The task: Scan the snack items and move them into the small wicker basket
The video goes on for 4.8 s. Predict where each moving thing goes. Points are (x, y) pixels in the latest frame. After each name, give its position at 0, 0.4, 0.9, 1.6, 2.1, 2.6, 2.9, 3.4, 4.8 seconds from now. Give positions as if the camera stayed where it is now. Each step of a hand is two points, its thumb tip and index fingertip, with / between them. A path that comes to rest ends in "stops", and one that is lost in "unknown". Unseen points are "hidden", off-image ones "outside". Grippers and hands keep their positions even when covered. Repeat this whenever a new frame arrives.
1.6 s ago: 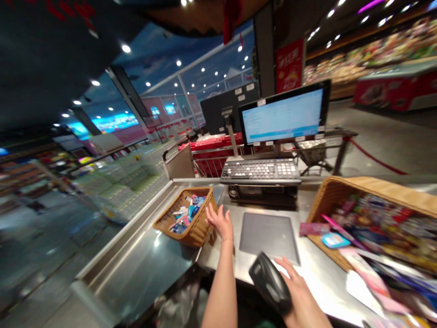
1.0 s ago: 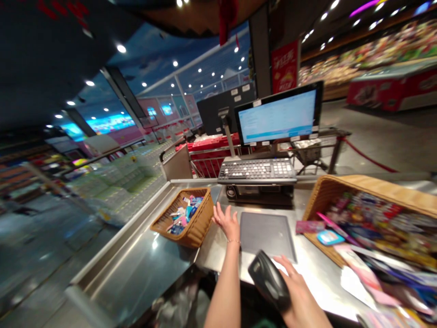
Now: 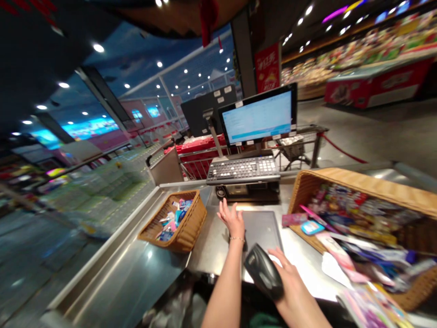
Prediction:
black handheld barcode scanner: (264, 271) (265, 270) (269, 269) (274, 267) (278, 264) (279, 264) (279, 263) (280, 263) hidden
flat pink candy packet: (294, 219) (294, 219) (294, 219) (294, 219) (294, 219) (294, 219) (294, 219) (294, 218) (264, 212)
left hand: (238, 211)/(237, 204) (248, 210)/(247, 204) (260, 213)/(260, 206) (272, 215)/(274, 209) (278, 216)/(281, 214) (279, 215)/(282, 215) (280, 217)/(281, 216) (281, 217)/(284, 220) (250, 209)/(253, 211)

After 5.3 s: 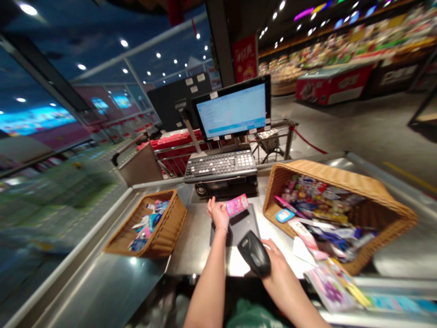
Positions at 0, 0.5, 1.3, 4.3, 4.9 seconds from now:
black handheld barcode scanner: (255, 254) (253, 256) (252, 257) hidden (240, 266)
flat pink candy packet: (236, 206) (229, 205) (224, 202) (208, 202) (205, 204)
left hand: (222, 206)/(226, 207) (215, 207)/(219, 206) (210, 204)/(213, 205) (196, 206)/(199, 207) (192, 208)/(195, 208)
right hand: (264, 268)/(250, 245) (264, 271)/(248, 253) (261, 271)/(248, 255) unknown

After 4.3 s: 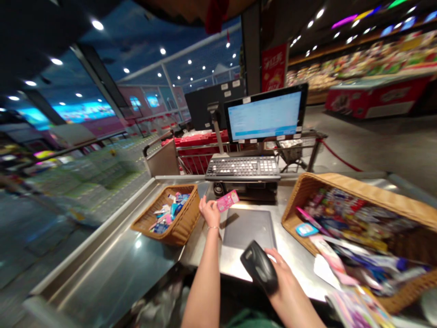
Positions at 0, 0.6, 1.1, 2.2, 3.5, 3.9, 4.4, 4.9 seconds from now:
black handheld barcode scanner: hidden (256, 269) (253, 271) (246, 271) (244, 273) stops
flat pink candy packet: (227, 200) (224, 202) (219, 202) (210, 201) (198, 203) (192, 205) (186, 207) (180, 209)
left hand: (214, 202)/(217, 204) (210, 203)/(213, 205) (205, 205)/(208, 206) (195, 206)/(198, 206) (184, 207)/(187, 208) (179, 210)/(182, 210) (171, 213)/(174, 213) (165, 216)/(168, 214)

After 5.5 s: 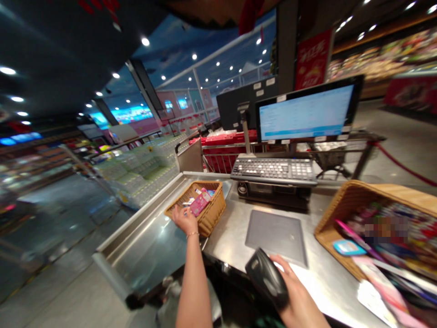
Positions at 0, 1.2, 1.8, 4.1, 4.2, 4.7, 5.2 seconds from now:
black handheld barcode scanner: (267, 278) (268, 278) (269, 278) (294, 281) (296, 282) (296, 281) (303, 279)
flat pink candy packet: (200, 203) (190, 213) stops
left hand: (187, 208)/(189, 208) (188, 209)/(186, 204) (211, 206)/(209, 201) (251, 204)/(251, 200) (253, 204)/(253, 200) (263, 207)/(263, 203) (277, 213)/(278, 208)
right hand: (267, 286)/(263, 264) (267, 286)/(263, 265) (271, 287)/(266, 263) (299, 292)/(289, 267) (301, 294)/(289, 266) (307, 299)/(291, 266) (314, 298)/(298, 266)

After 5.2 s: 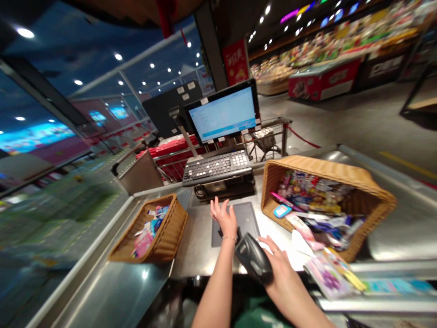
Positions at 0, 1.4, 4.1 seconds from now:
black handheld barcode scanner: (253, 258) (273, 250) (266, 253)
left hand: (229, 206)/(230, 202) (275, 210)/(277, 204) (266, 223)/(262, 218)
right hand: (262, 270)/(249, 248) (282, 259)/(270, 239) (274, 266)/(259, 243)

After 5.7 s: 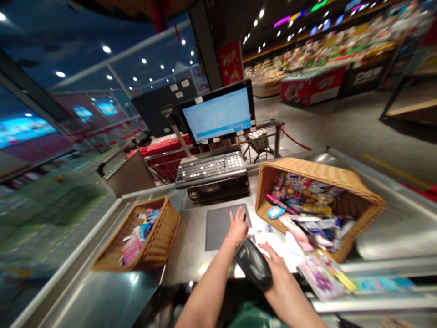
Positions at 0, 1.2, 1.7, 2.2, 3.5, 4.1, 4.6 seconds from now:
black handheld barcode scanner: (253, 264) (257, 252) (256, 254) (254, 256) (241, 265) (234, 272) (230, 276)
white candy stick pack with purple ends: (257, 231) (230, 207) (224, 208) (218, 208) (206, 208) (200, 209) (192, 211)
left hand: (250, 237)/(248, 231) (222, 214)/(222, 214) (216, 215)/(216, 214) (210, 216)/(209, 214) (199, 216)/(197, 216) (193, 219)/(192, 218) (186, 222)/(184, 220)
right hand: (262, 276)/(248, 252) (263, 266)/(252, 247) unknown

